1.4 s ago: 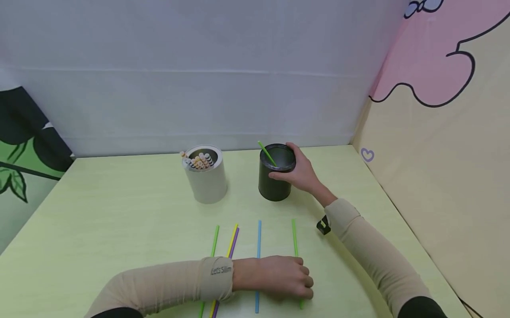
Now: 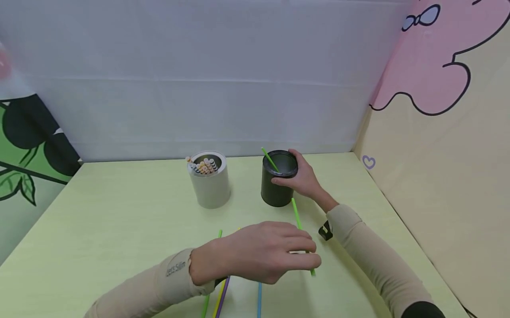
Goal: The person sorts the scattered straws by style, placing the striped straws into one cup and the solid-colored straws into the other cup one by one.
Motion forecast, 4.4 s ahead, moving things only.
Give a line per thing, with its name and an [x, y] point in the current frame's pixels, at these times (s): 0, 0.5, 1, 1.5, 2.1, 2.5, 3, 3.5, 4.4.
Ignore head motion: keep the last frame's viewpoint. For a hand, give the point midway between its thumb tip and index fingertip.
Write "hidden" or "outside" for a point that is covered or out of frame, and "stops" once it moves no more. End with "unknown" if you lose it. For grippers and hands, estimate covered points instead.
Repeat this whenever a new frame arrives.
green straw: [303, 237] [299, 214] [278, 166] [257, 145] [259, 147] [263, 152] [267, 159] stops
left hand: [294, 254] [293, 231] [267, 164] [241, 133] [242, 133] [248, 141] [254, 149] [258, 156] [252, 158]

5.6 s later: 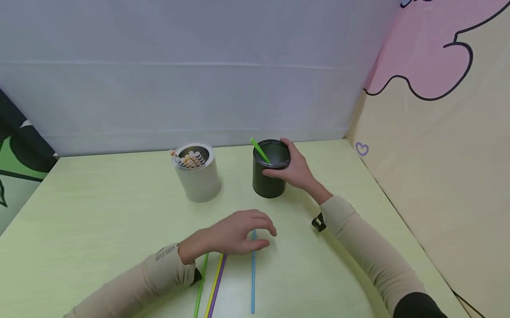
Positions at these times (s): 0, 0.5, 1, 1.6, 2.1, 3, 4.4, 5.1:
blue straw: [253, 266] [253, 266] [253, 266] [255, 264] [256, 263] [253, 231] [253, 187] [249, 151]
left hand: [264, 238] [264, 280] [252, 302] [246, 304] [247, 300] [247, 263] [246, 211] [232, 146]

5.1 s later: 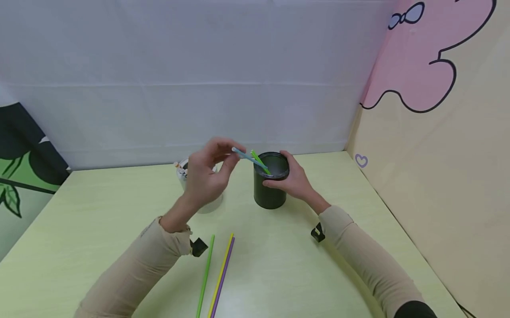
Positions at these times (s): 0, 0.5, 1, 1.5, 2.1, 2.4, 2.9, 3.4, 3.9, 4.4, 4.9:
blue straw: [249, 159] [252, 154] [256, 162] stops
left hand: [232, 154] [233, 142] [240, 150] [244, 155] [248, 160] [248, 160] [246, 167] [239, 179] [240, 233] [227, 276] [213, 314]

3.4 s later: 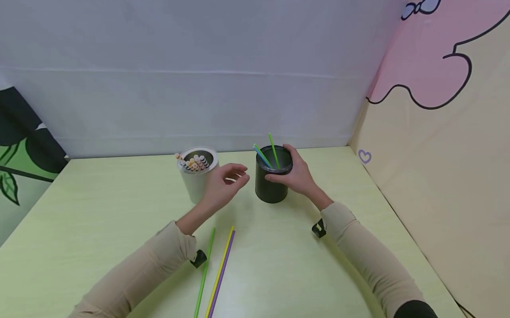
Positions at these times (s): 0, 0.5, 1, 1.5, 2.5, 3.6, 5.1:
purple straw: [222, 275] [222, 275] [222, 275] [222, 275] [221, 274] [228, 262] [240, 187]
left hand: [241, 174] [242, 228] [228, 271] [213, 309] [214, 317] [215, 293] [231, 212]

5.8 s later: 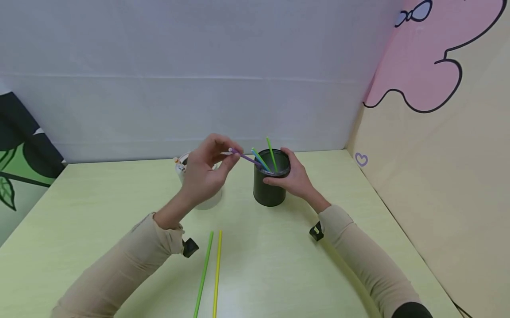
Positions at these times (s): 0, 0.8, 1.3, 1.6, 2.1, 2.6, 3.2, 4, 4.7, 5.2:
purple straw: [247, 158] [257, 160] [259, 162] stops
yellow straw: [217, 276] [217, 276] [217, 276] [217, 276] [217, 276] [217, 276] [217, 276] [217, 276] [226, 276] [224, 268]
left hand: [231, 153] [244, 151] [246, 155] [247, 156] [245, 160] [240, 171] [234, 222] [217, 305] outside [218, 302]

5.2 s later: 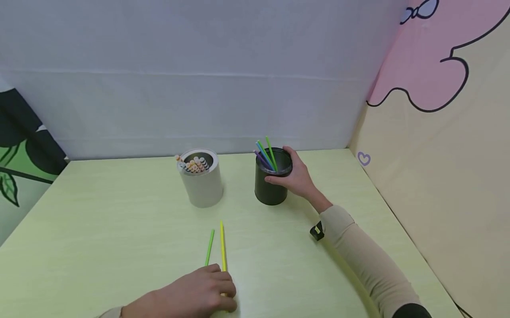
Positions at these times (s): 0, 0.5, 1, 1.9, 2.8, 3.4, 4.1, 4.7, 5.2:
yellow straw: [225, 267] [231, 234] [239, 202] [237, 155] [255, 152] [261, 157] stops
left hand: [218, 300] [224, 271] [234, 246] [215, 150] [236, 138] [245, 145] [252, 150] [245, 159] [243, 199]

